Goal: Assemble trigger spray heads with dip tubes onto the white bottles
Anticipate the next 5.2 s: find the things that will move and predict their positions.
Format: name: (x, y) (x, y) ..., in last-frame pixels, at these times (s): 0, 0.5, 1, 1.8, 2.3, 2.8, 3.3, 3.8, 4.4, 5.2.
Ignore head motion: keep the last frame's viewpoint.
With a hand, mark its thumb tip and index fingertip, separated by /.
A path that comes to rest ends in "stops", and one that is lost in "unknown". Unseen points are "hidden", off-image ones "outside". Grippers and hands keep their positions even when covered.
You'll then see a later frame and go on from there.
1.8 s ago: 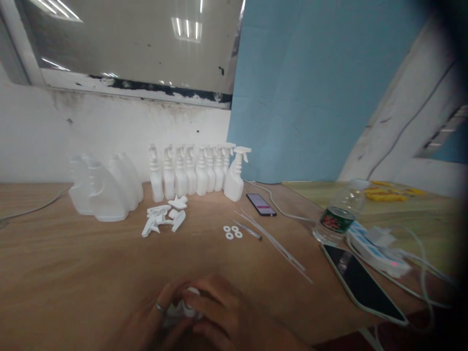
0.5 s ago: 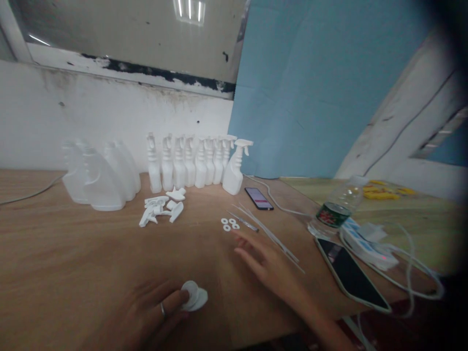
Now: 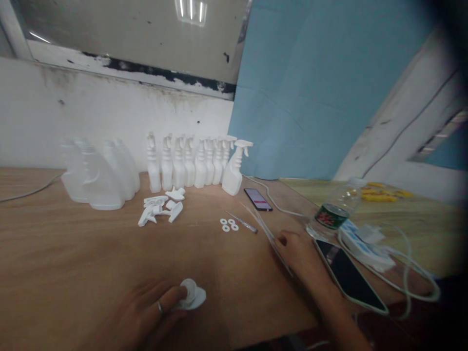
white trigger spray head: (191, 295) (188, 296) (187, 297) (184, 297) (189, 312) (293, 230) (300, 223) (298, 224) (298, 224) (260, 241)
translucent dip tube: (272, 241) (191, 264) (234, 233) (237, 248) (185, 242) (233, 219) (230, 211) (231, 216) (232, 218) hidden
white plastic bottle: (103, 184) (103, 184) (103, 184) (103, 184) (103, 184) (109, 182) (120, 216) (130, 220) (134, 224) (171, 267)
left hand: (180, 310)/(186, 292) (174, 308)/(185, 279) (177, 311)/(189, 275) (181, 311)/(193, 279) (194, 311)/(193, 290) (125, 186)/(120, 172) (118, 226)/(114, 202) (124, 233)/(123, 208) (128, 237)/(131, 213) (166, 279)/(182, 254)
right hand: (279, 237)/(280, 245) (216, 276)/(212, 280) (187, 277)/(190, 285) (184, 285)/(191, 296) (205, 303)/(179, 300) (285, 234)/(283, 220) (299, 226)/(297, 215) (296, 228)/(295, 217) (297, 227)/(294, 218) unknown

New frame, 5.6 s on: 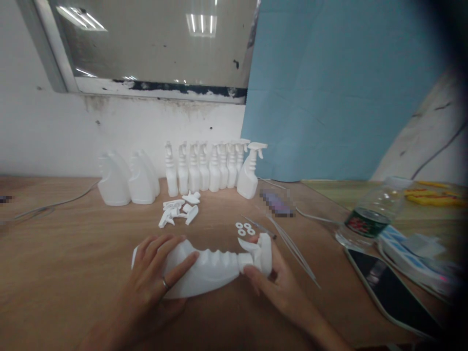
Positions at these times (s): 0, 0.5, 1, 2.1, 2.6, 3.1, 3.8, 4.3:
white trigger spray head: (260, 253) (257, 253) (252, 257) (220, 301) (220, 300) (277, 234) (264, 147) (244, 147)
white plastic bottle: (189, 270) (189, 271) (187, 272) (140, 279) (143, 275) (201, 263) (241, 182) (237, 182)
left hand: (179, 278)/(196, 255) (178, 281)/(197, 255) (175, 283)/(196, 258) (193, 300)/(202, 280) (195, 297)/(208, 273) (170, 280)/(177, 254) (201, 299)/(210, 273) (199, 306)/(210, 293)
right hand: (246, 265)/(248, 239) (245, 261)/(247, 240) (240, 267)/(241, 259) (209, 334)/(206, 307) (210, 325)/(207, 300) (286, 239)/(269, 238) (239, 193)/(248, 177) (237, 182)/(240, 177)

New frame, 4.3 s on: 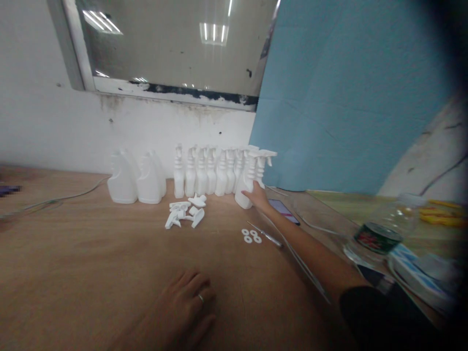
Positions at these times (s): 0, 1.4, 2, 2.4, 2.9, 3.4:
white trigger spray head: (197, 201) (204, 200) (216, 287) (217, 287) (219, 293) (219, 292)
small white ring gasket: (248, 239) (248, 239) (244, 259) (241, 276) (224, 279) hidden
left hand: (206, 313)/(218, 300) (205, 318)/(218, 299) (204, 294)/(212, 279) (204, 299)/(212, 284) (204, 304)/(218, 284) (205, 308)/(222, 286)
right hand: (244, 188)/(247, 183) (204, 199)/(205, 193) (238, 267)/(229, 253) (245, 282)/(241, 286) (233, 290)/(216, 281) (227, 308)/(216, 289)

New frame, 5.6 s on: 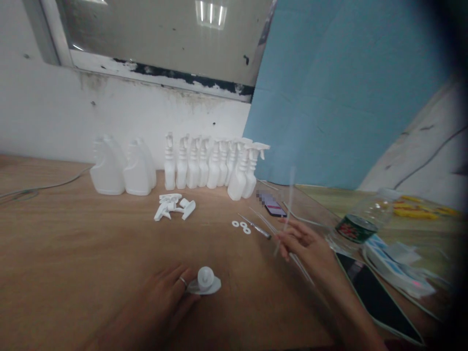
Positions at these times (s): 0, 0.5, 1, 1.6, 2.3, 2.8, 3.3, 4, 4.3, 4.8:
white trigger spray head: (205, 283) (205, 282) (204, 282) (204, 282) (213, 316) (309, 257) (355, 253) (344, 242) (269, 257) (251, 265)
white plastic bottle: (137, 172) (137, 172) (137, 172) (137, 172) (137, 172) (137, 172) (139, 174) (147, 220) (171, 264) (177, 271)
translucent dip tube: (287, 214) (229, 214) (232, 211) (229, 225) (212, 230) (251, 219) (265, 214) (256, 228) (249, 265) hidden
left hand: (191, 293)/(199, 277) (194, 295)/(203, 282) (193, 294)/(204, 276) (193, 287)/(200, 281) (203, 315)/(209, 308) (148, 157)/(122, 150) (153, 166)/(134, 151) (155, 233)/(161, 206) (186, 281)/(209, 254) (189, 283)/(211, 257)
right hand: (279, 230)/(275, 221) (209, 245)/(210, 260) (208, 245)/(209, 261) (200, 266)/(208, 277) (228, 308)/(211, 298) (283, 258)/(298, 244) (329, 247)/(331, 236) (332, 246)/(322, 237) (262, 269)/(256, 250) (242, 270)/(245, 249)

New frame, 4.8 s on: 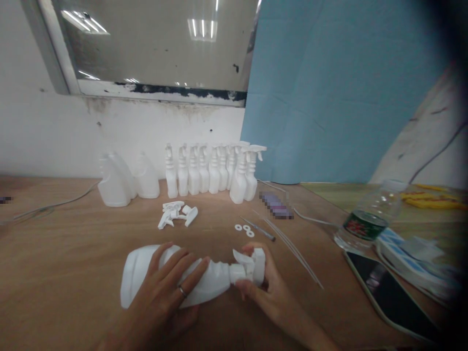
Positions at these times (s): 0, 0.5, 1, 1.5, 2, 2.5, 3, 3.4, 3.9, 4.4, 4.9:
white trigger spray head: (250, 267) (249, 266) (245, 264) (247, 272) (238, 282) (227, 306) (305, 271) (252, 196) (225, 166) (225, 152) (223, 154)
white plastic bottle: (178, 277) (178, 279) (176, 277) (174, 283) (160, 281) (145, 281) (217, 283) (212, 264) (219, 207) (221, 187) (221, 187)
left hand: (189, 289)/(209, 261) (188, 291)/(210, 264) (191, 291)/(208, 262) (197, 295)/(207, 267) (208, 302)/(213, 264) (208, 313)/(211, 281) (185, 294)/(191, 262) (207, 300)/(201, 258) (208, 326)/(217, 274) (208, 327)/(216, 276) (210, 330)/(215, 277)
right hand: (240, 273)/(244, 252) (236, 275)/(242, 249) (232, 280)/(235, 250) (231, 285)/(232, 269) (220, 307)/(211, 272) (208, 343)/(199, 305) (286, 277)/(278, 255) (215, 291)/(231, 224) (222, 214)/(227, 202) (222, 189)/(231, 183) (224, 215)/(223, 210)

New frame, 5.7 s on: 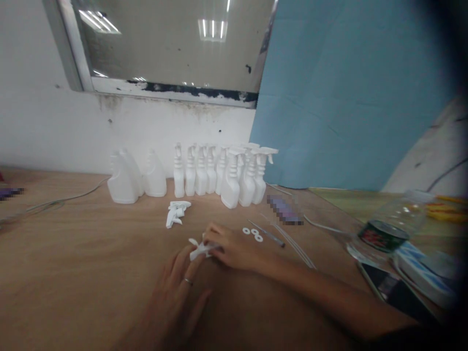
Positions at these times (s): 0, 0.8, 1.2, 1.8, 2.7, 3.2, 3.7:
white trigger spray head: (203, 251) (212, 287) (206, 289) (219, 291) stops
left hand: (199, 286)/(204, 256) (204, 294)/(209, 268) (201, 295)/(208, 267) (207, 297)/(221, 294) (207, 297)/(215, 293) (207, 298)/(213, 288) (207, 300)/(215, 276)
right hand: (211, 249)/(202, 246) (246, 234)/(245, 237) (226, 296)/(213, 292) (217, 311)/(214, 286) (282, 238)/(284, 242) unknown

